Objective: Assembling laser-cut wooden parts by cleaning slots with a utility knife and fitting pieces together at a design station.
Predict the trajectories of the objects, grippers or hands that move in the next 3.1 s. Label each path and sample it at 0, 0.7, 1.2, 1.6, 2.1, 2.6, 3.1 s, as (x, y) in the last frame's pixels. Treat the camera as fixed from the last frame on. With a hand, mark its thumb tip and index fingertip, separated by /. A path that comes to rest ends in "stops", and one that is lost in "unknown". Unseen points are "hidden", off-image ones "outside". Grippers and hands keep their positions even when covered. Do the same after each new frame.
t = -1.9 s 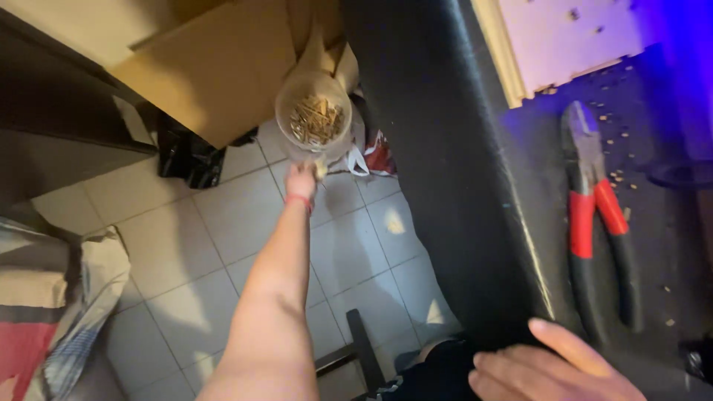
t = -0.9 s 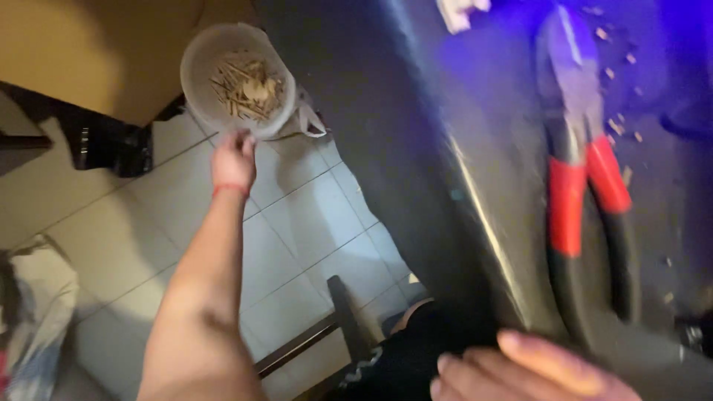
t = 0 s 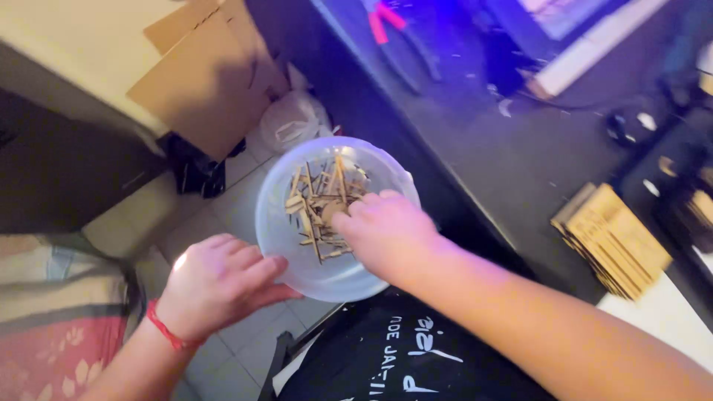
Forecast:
translucent plastic tub of wood scraps: (334, 218) (403, 259) (379, 248) (297, 217) (281, 137) (287, 106) hidden
thin wooden stick: hidden (386, 225) (436, 240) (489, 280) (576, 337) outside outside
left hand: (300, 296)/(270, 273) (363, 346)/(327, 319) (344, 328)/(310, 302) (285, 263)/(272, 258) (286, 164)/(280, 160) (320, 214)/(315, 208) (334, 272)/(341, 261)
right hand: (358, 235)/(348, 226) (419, 270)/(391, 239) (448, 272)/(451, 267) (501, 298)/(508, 289) unknown

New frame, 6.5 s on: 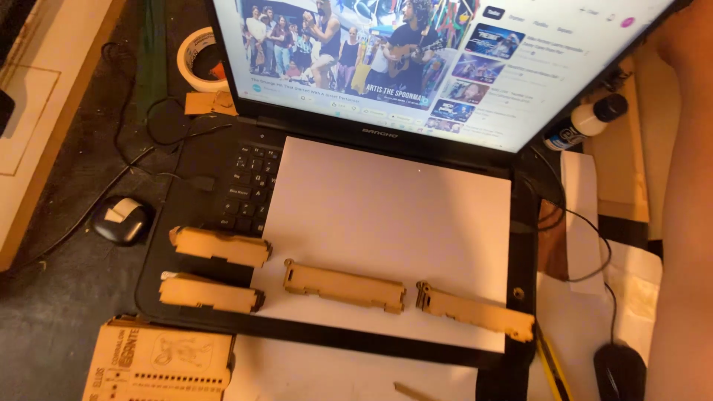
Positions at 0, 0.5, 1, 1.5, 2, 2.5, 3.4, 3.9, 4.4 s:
thin wooden stick: (417, 393) (417, 393) outside outside outside outside outside stops
right hand: (656, 32)/(669, 23) outside outside outside outside outside outside outside outside

